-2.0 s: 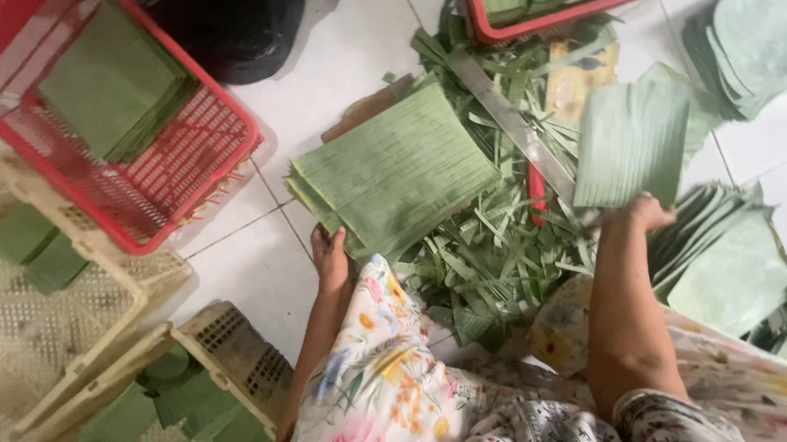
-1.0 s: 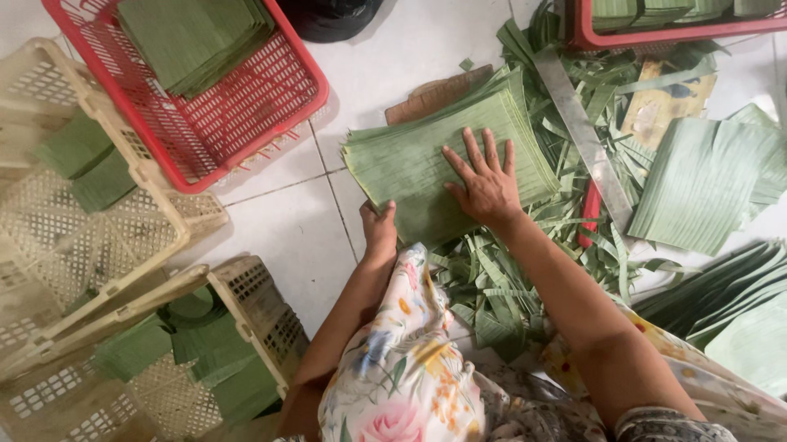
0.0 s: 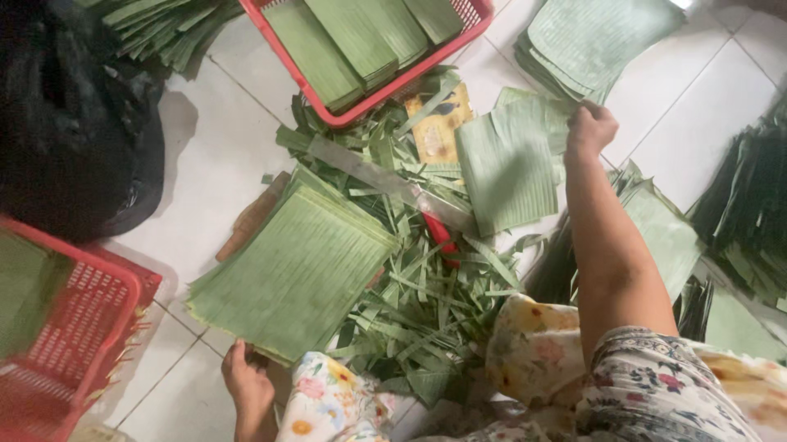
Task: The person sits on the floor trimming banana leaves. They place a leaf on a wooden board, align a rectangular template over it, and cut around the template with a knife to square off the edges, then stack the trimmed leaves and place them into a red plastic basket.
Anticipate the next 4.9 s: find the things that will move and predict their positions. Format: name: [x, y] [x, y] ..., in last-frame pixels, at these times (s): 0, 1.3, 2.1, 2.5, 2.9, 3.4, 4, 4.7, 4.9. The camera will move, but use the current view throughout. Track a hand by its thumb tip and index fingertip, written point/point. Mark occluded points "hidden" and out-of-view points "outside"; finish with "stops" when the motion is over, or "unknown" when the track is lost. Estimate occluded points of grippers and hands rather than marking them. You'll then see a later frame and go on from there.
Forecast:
stack of green banana leaf sheets: hidden hidden [288, 226] [309, 258] [335, 191] [333, 241] [337, 241] [329, 238] [321, 243]
left hand: [236, 342]/[243, 340] [279, 269]/[165, 249] [211, 276]/[200, 257] [270, 275]/[258, 261] [206, 306]/[196, 289] [274, 309]/[274, 293] [291, 309]/[282, 294] [289, 312]/[268, 299] [284, 313]/[264, 304]
right hand: [580, 103]/[579, 92] [491, 105]/[492, 57] [343, 227]/[325, 157] [332, 236]/[321, 222] [369, 233]/[366, 210] [358, 275]/[359, 263] [375, 285]/[374, 272] [377, 328]/[383, 330] [425, 232]/[423, 237]

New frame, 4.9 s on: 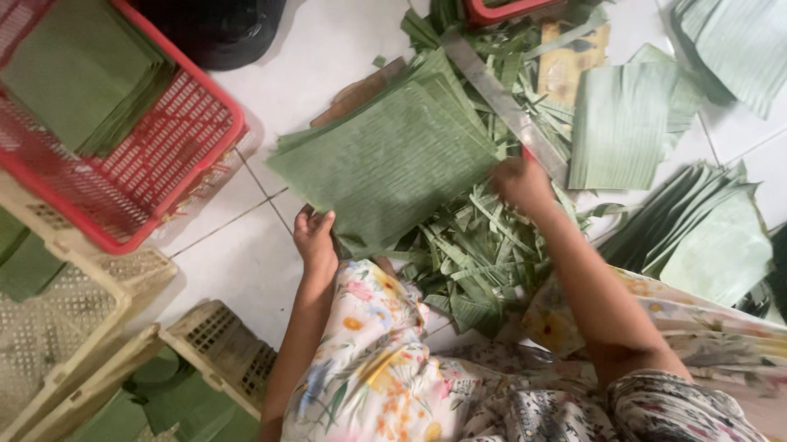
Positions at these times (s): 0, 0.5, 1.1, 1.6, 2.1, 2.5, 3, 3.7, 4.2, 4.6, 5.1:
yellow rectangular template card: [573, 64] [574, 47] [642, 56] [630, 75] [402, 154] [402, 153] [394, 154] stops
long metal ruler: [504, 108] [504, 108] [504, 108] [504, 108] [504, 108] [504, 108] [504, 108] [504, 108] [534, 106] [522, 99] [522, 99]
red-handled knife: [528, 155] [528, 155] [528, 155] [528, 155] [528, 155] [528, 155] [528, 155] [528, 155] [528, 155] [525, 165] [556, 110]
left hand: [331, 214]/[314, 200] [328, 217]/[320, 208] [324, 201]/[293, 192] [342, 201]/[299, 192] [363, 215]/[320, 197] [367, 230]/[346, 208] [346, 220]/[338, 212] [420, 201]/[394, 137] stops
right hand: [498, 176]/[492, 181] [533, 70]/[585, 42] [656, 68]/[661, 59] [653, 99]/[656, 81] [430, 146]/[443, 134] [430, 146]/[445, 134] [421, 146]/[436, 134] [418, 147]/[427, 134] [539, 123]/[548, 118] [520, 179]/[537, 166] [536, 126]/[537, 118]

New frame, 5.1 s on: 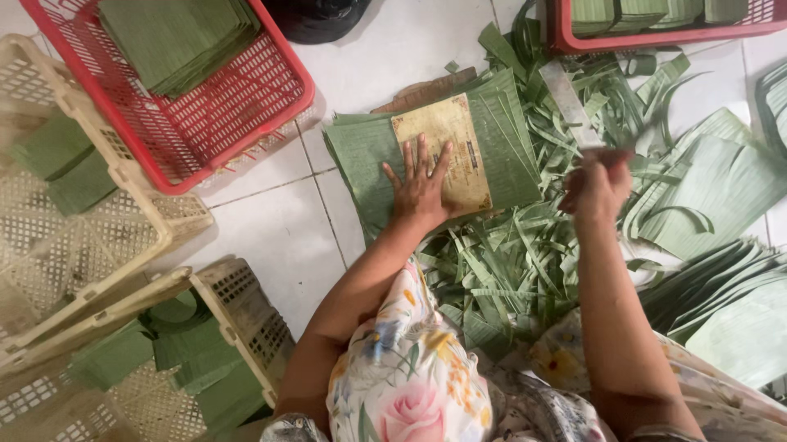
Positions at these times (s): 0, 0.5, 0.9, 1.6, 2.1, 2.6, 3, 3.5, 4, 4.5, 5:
red-handled knife: [621, 153] [485, 140] [481, 140] [489, 136] [485, 137] [483, 138] [483, 138] [533, 143] [483, 153] [483, 153] [482, 137]
left hand: [457, 209]/[447, 142] [458, 209]/[448, 142] [459, 208]/[445, 141] [438, 188]/[435, 138] [452, 210]/[445, 141] stops
right hand: [589, 164]/[592, 156] [470, 155]/[480, 123] [467, 156]/[474, 122] [467, 161]/[473, 121] [465, 161]/[472, 123] [464, 163]/[469, 124] [463, 163]/[468, 122] [501, 155]/[509, 147] [470, 169]/[481, 142] [468, 171]/[482, 142] [474, 155]/[488, 141]

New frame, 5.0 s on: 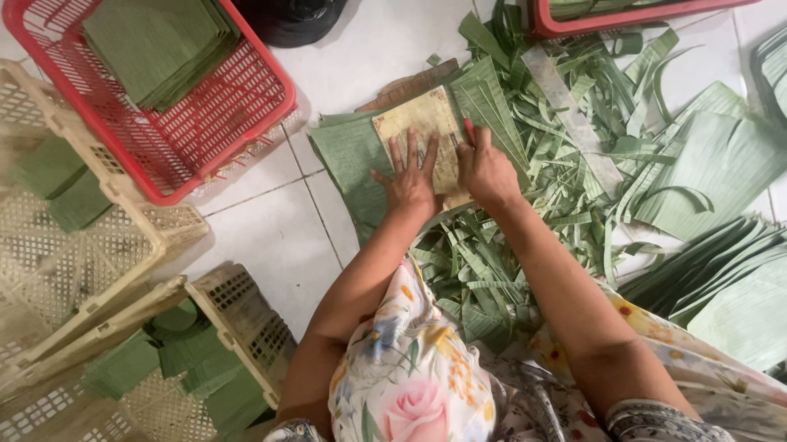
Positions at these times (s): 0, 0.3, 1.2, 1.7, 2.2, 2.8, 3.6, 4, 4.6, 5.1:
red-handled knife: [467, 129] [463, 130] [493, 129] [454, 127] [454, 126] [485, 204] [504, 247] [467, 148] [451, 115] [467, 156]
left hand: [445, 202]/[434, 133] [445, 202]/[434, 135] [440, 207]/[433, 134] [435, 205]/[432, 134] [430, 202]/[431, 133] [435, 199]/[432, 128] [439, 197]/[435, 127] [435, 198]/[436, 128] [438, 203]/[434, 132] [420, 187]/[431, 125]
right hand: [464, 147]/[478, 132] [459, 148]/[470, 138] [489, 145]/[499, 134] [449, 145]/[463, 140] [451, 145]/[464, 138] [482, 223]/[493, 214] [501, 261]/[511, 251] [464, 169]/[477, 162] [448, 132]/[462, 128] [465, 172]/[478, 169]

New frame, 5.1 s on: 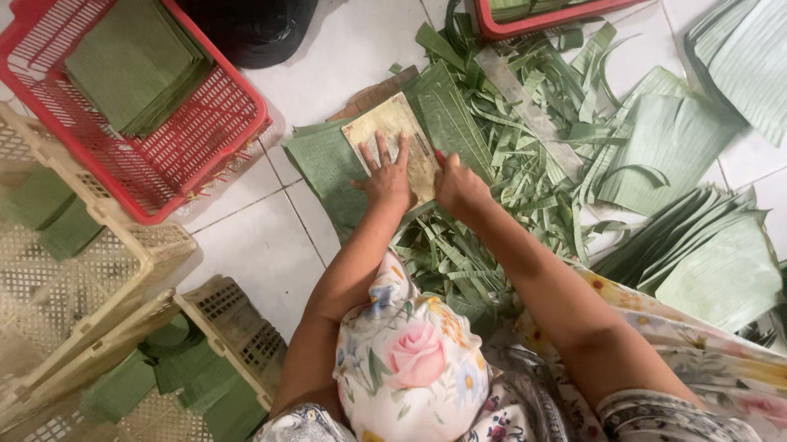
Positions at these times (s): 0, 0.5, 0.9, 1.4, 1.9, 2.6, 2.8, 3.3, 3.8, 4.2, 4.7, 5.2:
red-handled knife: [439, 156] [469, 208] [481, 238] [439, 137] [419, 113] [468, 207] [480, 236] [423, 122] [440, 154] [488, 235] [425, 127] [436, 147]
left hand: [399, 190]/[404, 130] [411, 198]/[404, 133] [415, 198]/[403, 132] [415, 199]/[406, 135] [417, 201]/[407, 138] [413, 198]/[403, 133] [415, 199]/[403, 135] [416, 202]/[405, 138] [414, 199]/[405, 134] [417, 198]/[405, 133] [418, 202]/[406, 138] [412, 196]/[406, 133]
right hand: [439, 171]/[452, 167] [466, 225]/[478, 219] [479, 249]/[490, 242] [436, 153]/[450, 151] [420, 129]/[432, 122] [467, 224]/[478, 219] [477, 248]/[488, 240] [423, 138]/[438, 135] [441, 171]/[453, 165] [483, 245]/[494, 238] [422, 140]/[439, 135] [440, 162]/[453, 160]

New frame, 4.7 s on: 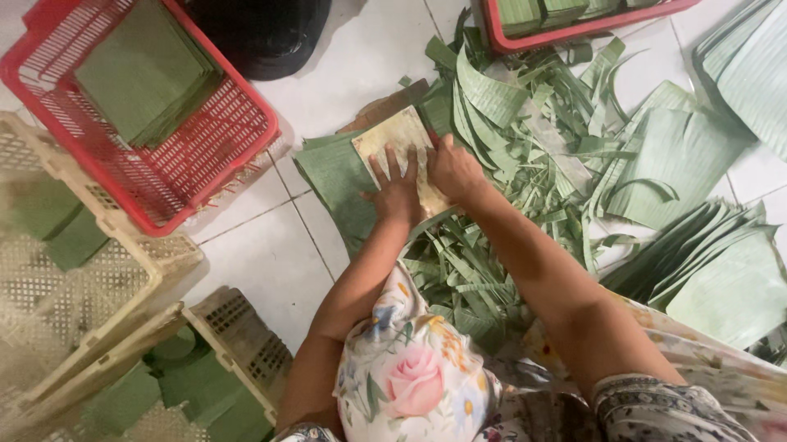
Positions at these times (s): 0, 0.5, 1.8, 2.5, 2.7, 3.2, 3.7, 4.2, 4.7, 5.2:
red-handled knife: [434, 140] [444, 159] [499, 281] stops
bunch of banana leaf offcuts: [480, 118] [480, 118] [466, 130] [451, 121] [448, 127] [451, 138] [447, 141] [622, 103] [604, 104] [610, 99]
left hand: [424, 212]/[413, 148] [419, 206]/[413, 144] [425, 215]/[411, 149] [420, 213]/[411, 151] [424, 215]/[412, 155] [426, 216]/[411, 155] [420, 213]/[409, 155] [420, 218]/[405, 153] [419, 219]/[404, 153] [416, 189]/[414, 152]
right hand: [430, 151]/[446, 146] [446, 173]/[459, 171] [474, 141]/[483, 108] [449, 170]/[468, 128] [447, 151]/[460, 126] [445, 148]/[476, 117] [439, 152]/[467, 115] [606, 105]/[613, 82] [587, 115]/[611, 108] [497, 78]/[499, 55]

